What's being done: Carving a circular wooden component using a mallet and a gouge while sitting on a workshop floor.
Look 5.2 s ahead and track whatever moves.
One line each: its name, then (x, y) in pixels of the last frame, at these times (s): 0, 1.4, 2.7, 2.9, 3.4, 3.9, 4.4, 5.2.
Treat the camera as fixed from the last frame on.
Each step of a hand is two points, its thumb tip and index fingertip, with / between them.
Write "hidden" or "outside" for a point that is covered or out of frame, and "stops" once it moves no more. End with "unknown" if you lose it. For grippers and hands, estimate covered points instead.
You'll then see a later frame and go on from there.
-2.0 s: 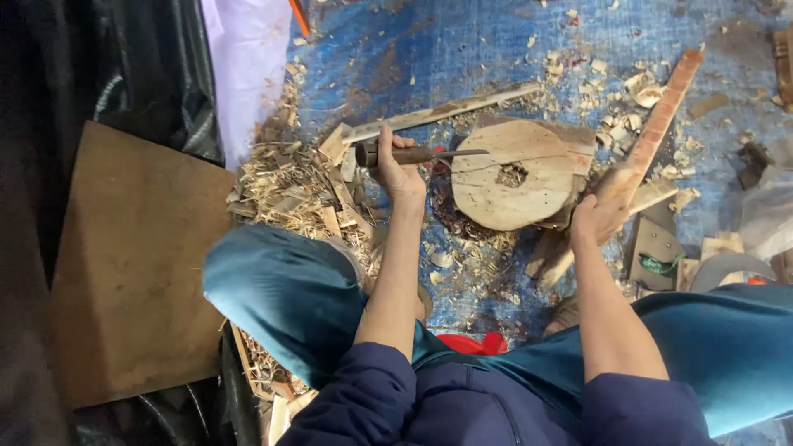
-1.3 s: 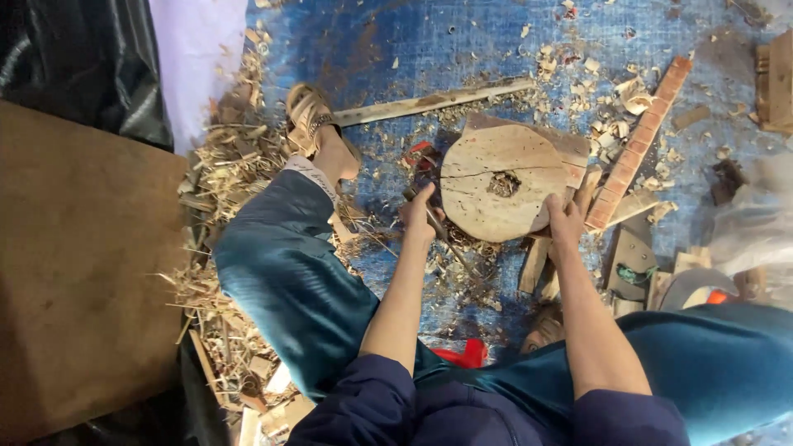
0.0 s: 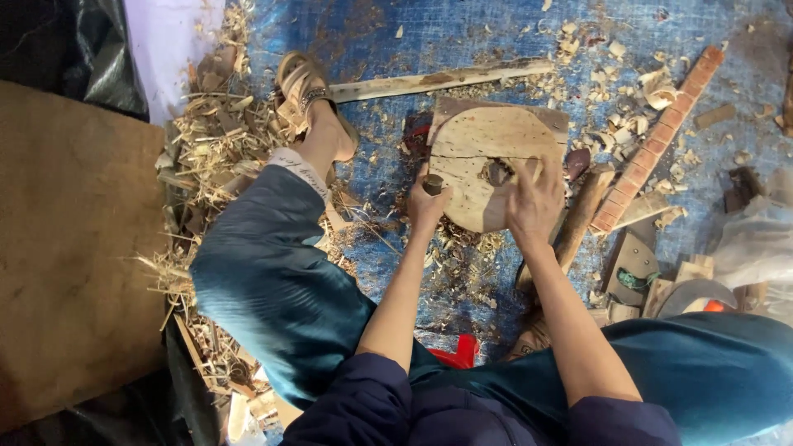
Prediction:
wood-handled metal gouge: (432, 188) (462, 134) (506, 123) (516, 128) (511, 125) (542, 134) (566, 204) (488, 137)
wooden club mallet: (577, 223) (575, 222) (620, 142) (668, 129) (614, 143) (694, 155) (757, 163) (678, 158)
left hand: (453, 187)/(427, 165) (487, 117)/(485, 112) (537, 118)/(530, 114) (547, 121)/(538, 115) (542, 121)/(535, 120) (574, 133)/(565, 131) (602, 217)/(597, 220) (523, 136)/(512, 137)
right hand: (514, 181)/(514, 160) (562, 231)/(582, 228) (593, 174)/(623, 165) (607, 169)/(658, 157) (582, 176)/(635, 149) (642, 170)/(700, 142) (706, 159)/(761, 142) (633, 177)/(686, 169)

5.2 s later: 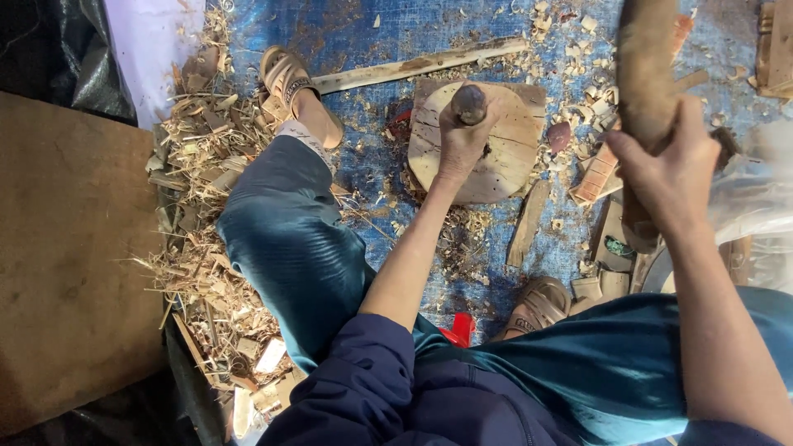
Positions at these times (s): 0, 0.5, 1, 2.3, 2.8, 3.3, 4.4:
wood-handled metal gouge: (470, 109) (476, 112) (489, 121) (508, 115) (511, 112) (506, 117) (461, 117)
wooden club mallet: (647, 105) (573, 113) (524, 124) (603, 143) (657, 139) (565, 127) (541, 158)
left hand: (503, 104)/(492, 107) (506, 108)/(495, 115) (509, 125)/(508, 124) (527, 123)/(531, 118) (533, 120)/(531, 110) (529, 121)/(526, 100) (478, 93)/(465, 90)
right hand: (609, 133)/(656, 119) (562, 165)/(589, 130) (529, 161)/(555, 130) (553, 151)/(587, 133) (553, 139)/(617, 104) (547, 162)/(578, 141) (513, 148)/(537, 123)

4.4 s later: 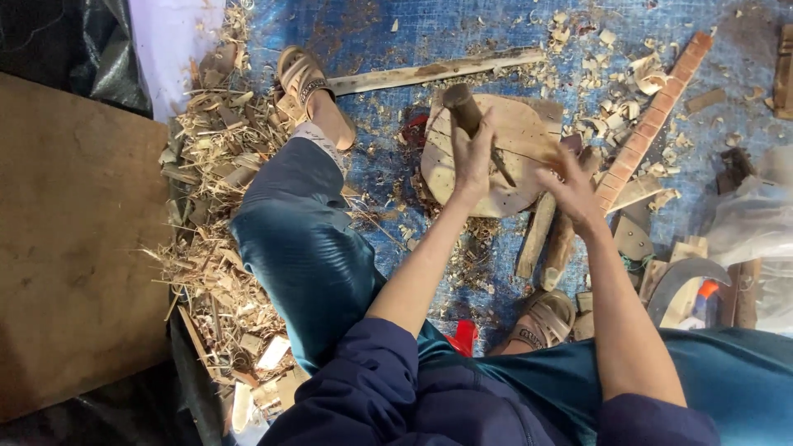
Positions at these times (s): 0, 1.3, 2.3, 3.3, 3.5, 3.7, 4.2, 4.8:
wood-handled metal gouge: (475, 129) (556, 169) (556, 170) (564, 169) (567, 167) (570, 163) (577, 169) (562, 170)
left hand: (494, 106)/(480, 102) (490, 159)/(484, 156) (491, 162)/(485, 157) (505, 169)/(486, 157) (508, 170)/(491, 160) (510, 173)/(491, 159) (514, 172)/(502, 171) (485, 162)/(483, 159)
right hand: (526, 164)/(551, 138) (531, 178)/(543, 172) (533, 182)/(543, 177) (539, 178)/(551, 176) (542, 177)/(553, 177) (543, 177)/(554, 176) (548, 178)/(558, 179) (539, 176)/(549, 177)

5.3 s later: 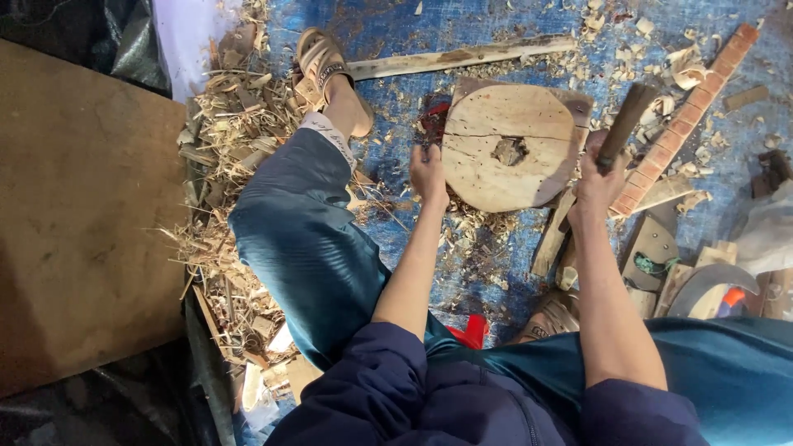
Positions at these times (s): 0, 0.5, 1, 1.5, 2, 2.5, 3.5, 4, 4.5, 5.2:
wood-handled metal gouge: (616, 140) (620, 137) (592, 137) (584, 120) (573, 117) (555, 103) (551, 99) (550, 97) (547, 101) (538, 100)
wooden club mallet: (570, 254) (570, 254) (570, 254) (570, 254) (570, 254) (570, 254) (584, 199) (585, 200) (584, 200) (613, 169)
left hand: (435, 145)/(420, 144) (452, 145)/(438, 130) (468, 116)/(451, 91) (565, 122)/(544, 55) (589, 142)/(596, 84) (570, 121)/(576, 71) (566, 119)/(569, 64) (565, 118)/(568, 66) (566, 119)/(561, 80) (563, 112)/(556, 74)
right hand: (591, 149)/(599, 151) (581, 133)/(590, 132) (556, 132)/(574, 127) (548, 131)/(558, 114) (541, 136)/(553, 144) (583, 203)/(605, 204) (567, 227)/(592, 226) (567, 227)/(591, 227) (588, 212)/(612, 221) (604, 185)/(622, 190)

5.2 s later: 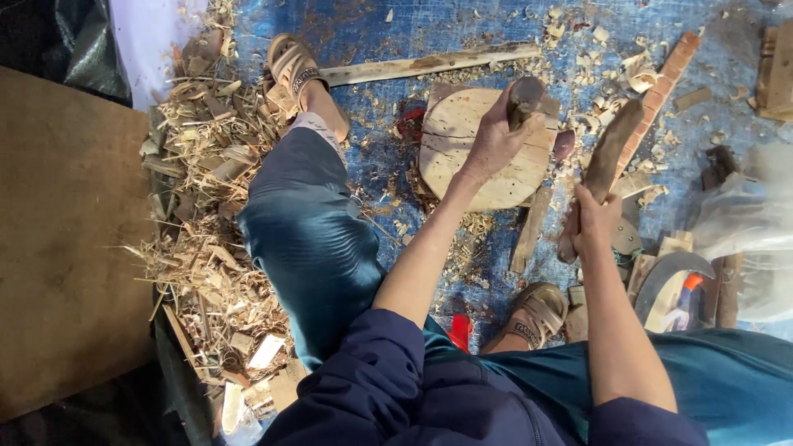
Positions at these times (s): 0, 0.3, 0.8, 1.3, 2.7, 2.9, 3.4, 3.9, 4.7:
wood-handled metal gouge: (519, 107) (524, 109) (523, 113) (528, 115) (522, 118) (542, 118) (546, 116) (509, 117) (508, 115)
wooden club mallet: (601, 176) (607, 157) (619, 177) (726, 189) (699, 164) outside hidden hidden hidden
left hand: (544, 119)/(536, 82) (548, 123)/(540, 91) (540, 130)/(542, 87) (551, 131)/(550, 100) (546, 132)/(544, 113) (560, 134)/(561, 93) (555, 135)/(558, 92) (528, 136)/(520, 96) (543, 105)/(528, 107)
right hand: (580, 188)/(596, 193) (574, 190)/(598, 172) (565, 209)/(577, 168) (573, 199)/(601, 159) (590, 201)/(608, 183) (639, 194)/(659, 165) (620, 182)/(676, 150) (645, 180)/(689, 141) (619, 188)/(652, 155)

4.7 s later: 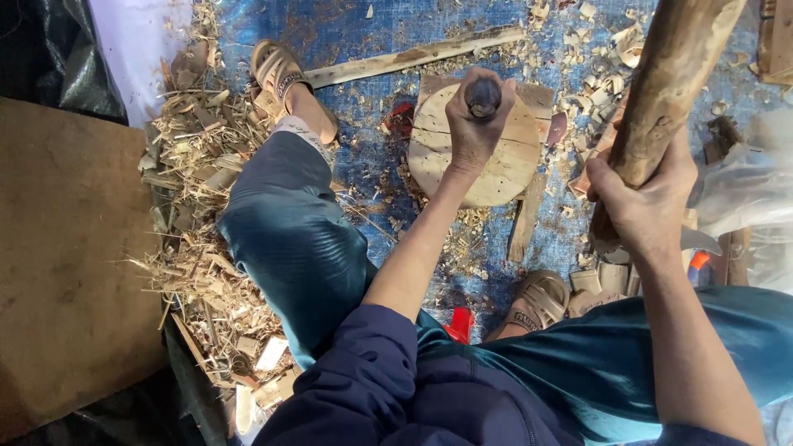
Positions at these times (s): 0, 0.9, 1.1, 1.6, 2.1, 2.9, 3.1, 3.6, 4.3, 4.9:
wood-handled metal gouge: (482, 102) (497, 103) (499, 103) (498, 101) (505, 100) (533, 101) (526, 108) (524, 106) (539, 105) (541, 109)
wooden club mallet: (657, 105) (622, 107) (611, 107) (606, 109) (578, 114) (530, 126) (680, 105) (644, 118) (664, 111) (585, 114)
left hand: (516, 87)/(501, 91) (528, 90)/(514, 94) (529, 91)/(515, 99) (529, 89)/(516, 96) (537, 92)/(522, 100) (554, 106)/(541, 81) (555, 106)/(545, 103) (554, 105)/(547, 95) (567, 113)/(566, 100) (563, 116)/(570, 91)
right hand: (598, 164)/(627, 127) (572, 172)/(602, 132) (568, 176)/(597, 147) (566, 179)/(593, 145) (559, 189)/(576, 142) (554, 197)/(570, 172) (600, 158)/(653, 126) (604, 170)/(622, 147) (619, 164)/(657, 135) (572, 198)/(582, 157)

